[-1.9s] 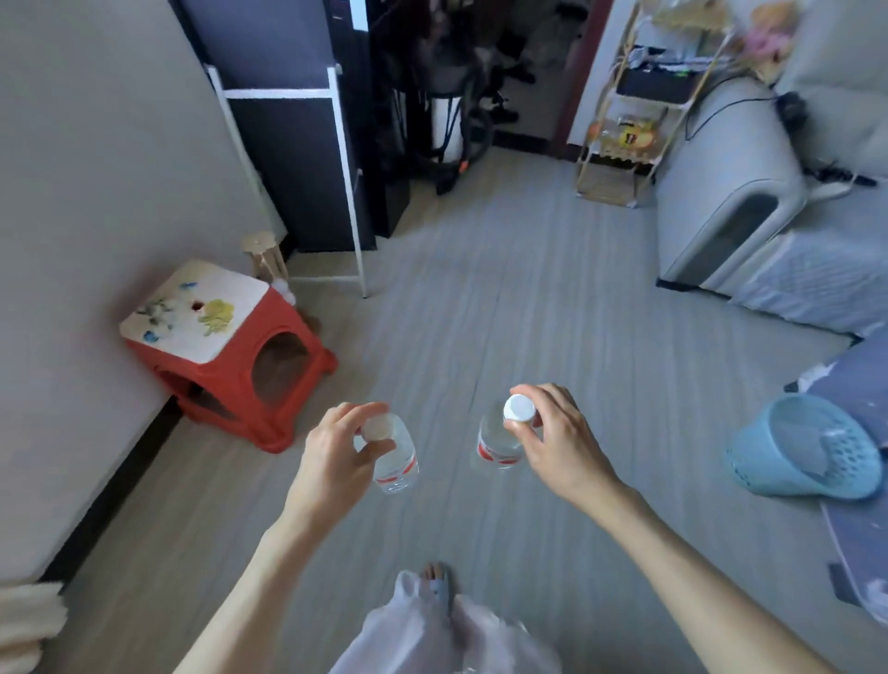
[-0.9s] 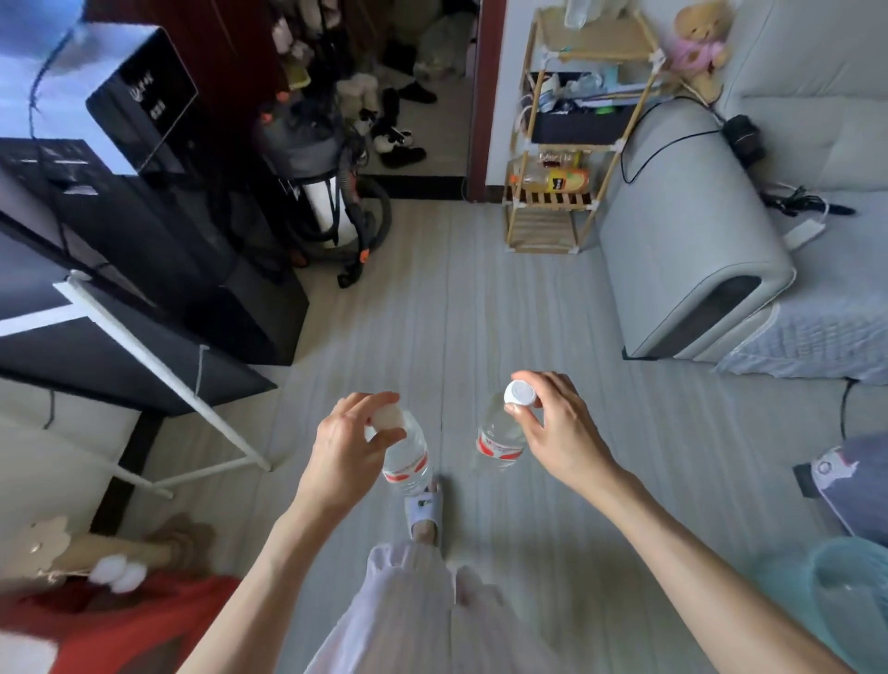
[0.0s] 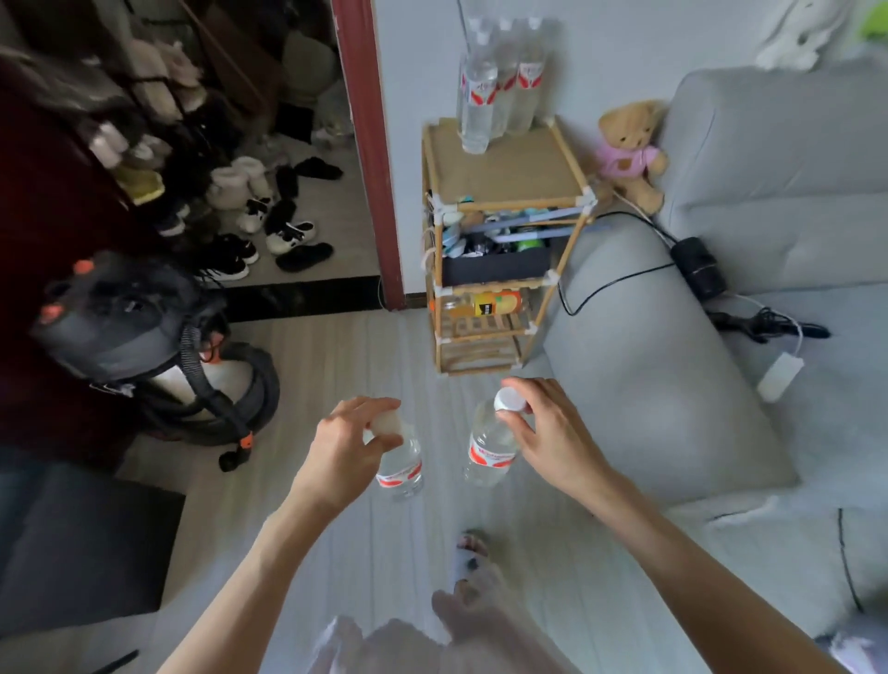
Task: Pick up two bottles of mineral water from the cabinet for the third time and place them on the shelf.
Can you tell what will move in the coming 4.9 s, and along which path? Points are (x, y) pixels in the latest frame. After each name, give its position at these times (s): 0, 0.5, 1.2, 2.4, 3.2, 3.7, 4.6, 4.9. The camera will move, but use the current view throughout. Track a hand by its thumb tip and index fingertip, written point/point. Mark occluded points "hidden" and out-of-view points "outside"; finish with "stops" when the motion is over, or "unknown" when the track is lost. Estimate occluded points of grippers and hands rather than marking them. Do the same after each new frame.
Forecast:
white-capped water bottle with red and white label: (397, 457) (452, 243) (478, 115) (482, 115) (493, 112) (536, 104) (548, 99) (544, 89)
white-capped water bottle with red and white label: (494, 441) (521, 194) (530, 52) (530, 45) (525, 47) (529, 29) (523, 73) (518, 81)
left hand: (392, 433)/(396, 399) (458, 189)/(462, 168) (485, 60)/(489, 39) (491, 63)/(491, 44) (511, 62)/(502, 45) (556, 51)/(549, 38) (525, 38)/(515, 40) (522, 41)/(517, 27)
right hand: (503, 410)/(504, 384) (526, 171)/(527, 169) (530, 44)/(528, 37) (520, 37)/(515, 28) (518, 39)/(512, 36) (558, 53)/(546, 48) (559, 42)/(552, 38) (554, 38)/(548, 34)

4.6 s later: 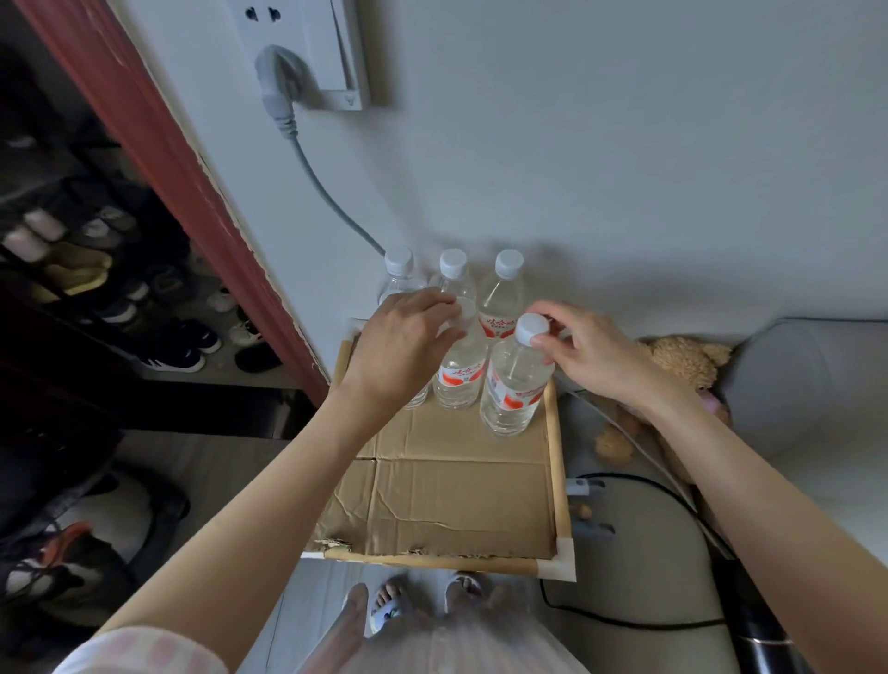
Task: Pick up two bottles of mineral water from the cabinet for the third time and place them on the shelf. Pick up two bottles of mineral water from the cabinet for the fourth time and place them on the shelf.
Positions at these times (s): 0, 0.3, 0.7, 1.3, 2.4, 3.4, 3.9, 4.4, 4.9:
white-capped water bottle with red and white label: (515, 382) (513, 359) (506, 363) (507, 367) (505, 355) (505, 355) (505, 355) (505, 355) hidden
left hand: (459, 331)/(447, 318) (459, 321)/(456, 293) (470, 317)/(466, 286) (466, 323)/(465, 296) (441, 340)/(390, 260) (414, 374)/(379, 355) (420, 394)/(377, 351) (288, 603)/(239, 552) outside
right hand: (530, 335)/(521, 316) (524, 320)/(518, 302) (506, 322)/(520, 305) (494, 335)/(512, 307) (519, 343)/(547, 293) (476, 385)/(500, 357) (478, 393)/(505, 362) (371, 534)/(357, 454) outside

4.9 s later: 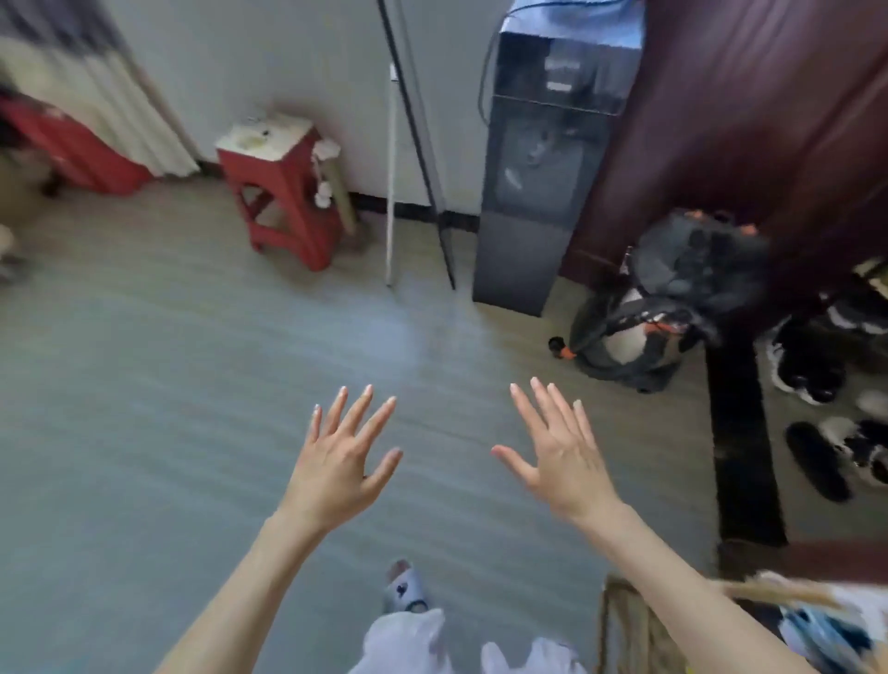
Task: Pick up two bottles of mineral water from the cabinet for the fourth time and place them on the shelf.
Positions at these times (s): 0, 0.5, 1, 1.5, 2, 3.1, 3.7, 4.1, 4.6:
left hand: (397, 449)/(390, 402) (20, 402)/(3, 380) outside outside outside outside outside outside outside
right hand: (494, 444)/(513, 389) (112, 345)/(131, 303) outside outside outside outside outside outside outside

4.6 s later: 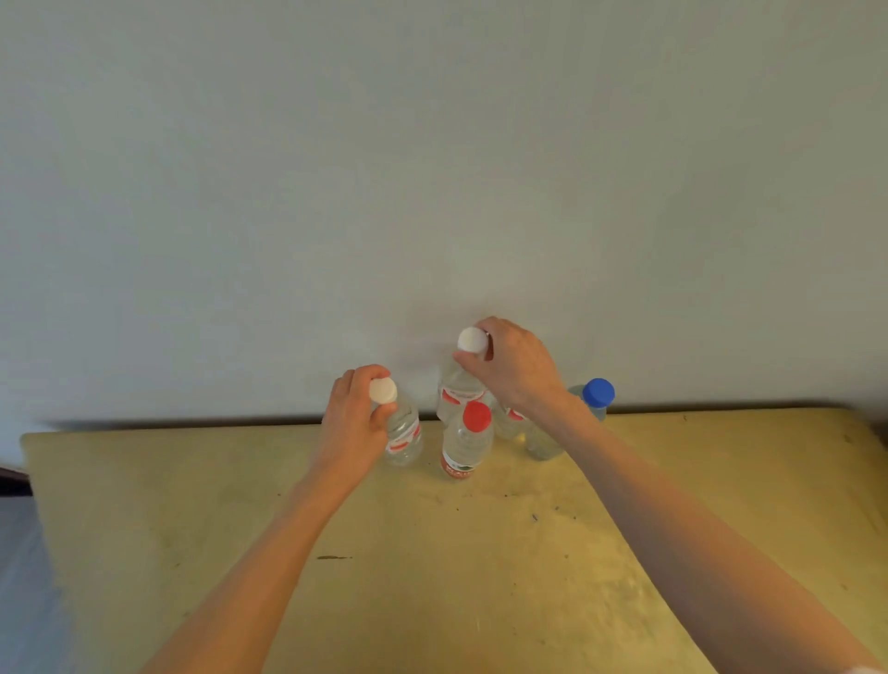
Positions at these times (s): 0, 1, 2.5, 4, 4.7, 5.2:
white-capped water bottle with red and white label: (398, 424) outside hidden hidden hidden hidden
white-capped water bottle with red and white label: (462, 379) outside hidden hidden hidden hidden
left hand: (387, 404)/(385, 375) outside unknown
right hand: (455, 346)/(472, 330) outside unknown

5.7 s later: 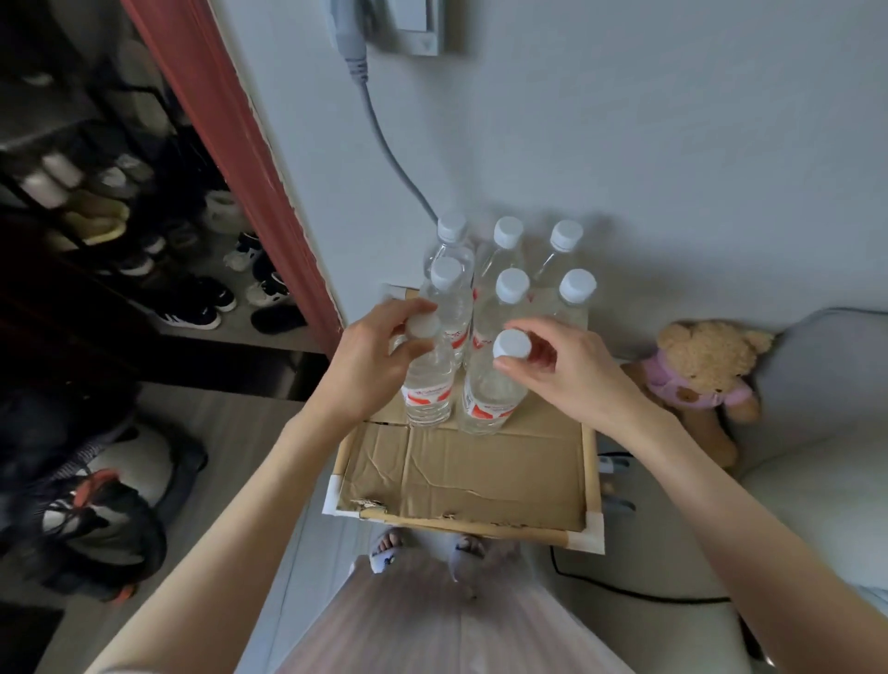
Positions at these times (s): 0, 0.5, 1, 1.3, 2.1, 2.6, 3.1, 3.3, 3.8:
white-capped water bottle with red and white label: (427, 375) (426, 379) (425, 378) (432, 380) (432, 380) (432, 380) (439, 365) stops
left hand: (428, 342)/(437, 306) (425, 353)/(439, 317) (417, 352)/(441, 315) (447, 363)/(447, 318) (448, 382)/(413, 310) (437, 415)/(415, 384) (447, 399)/(420, 370) stops
right hand: (494, 362)/(501, 325) (493, 366)/(494, 333) (510, 355)/(501, 322) (493, 377)/(489, 323) (500, 389)/(522, 326) (487, 424)/(506, 397) (481, 407)/(503, 379) (482, 406)/(501, 383) (483, 402)/(502, 376)

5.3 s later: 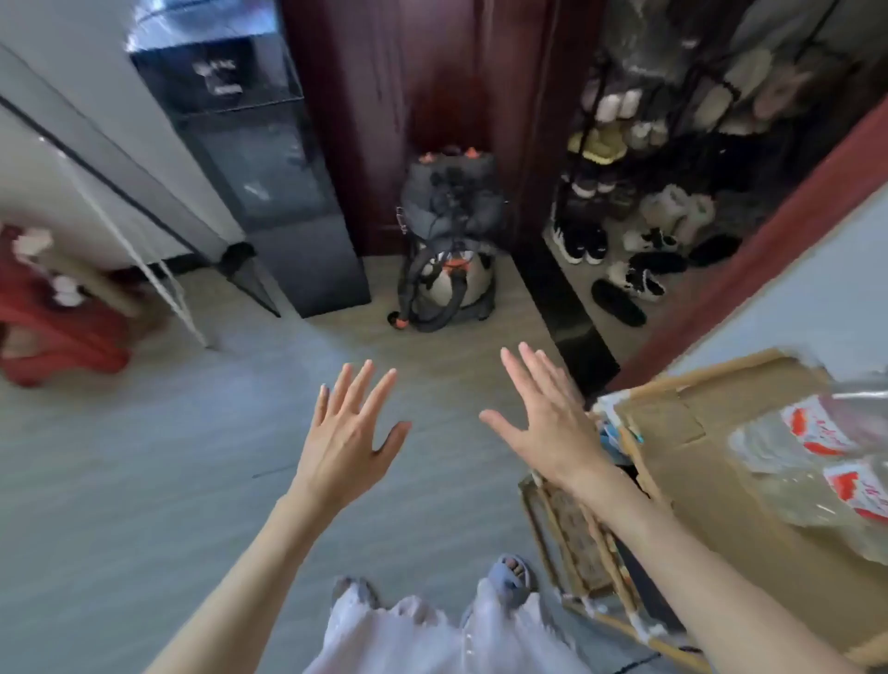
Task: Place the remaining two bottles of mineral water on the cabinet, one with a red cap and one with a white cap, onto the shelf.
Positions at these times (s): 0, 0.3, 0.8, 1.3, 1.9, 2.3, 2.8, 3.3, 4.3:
left hand: (405, 420)/(390, 372) (60, 562)/(77, 519) outside outside outside outside outside unknown
right hand: (482, 407)/(506, 340) (180, 475)/(180, 396) outside outside outside outside outside outside outside

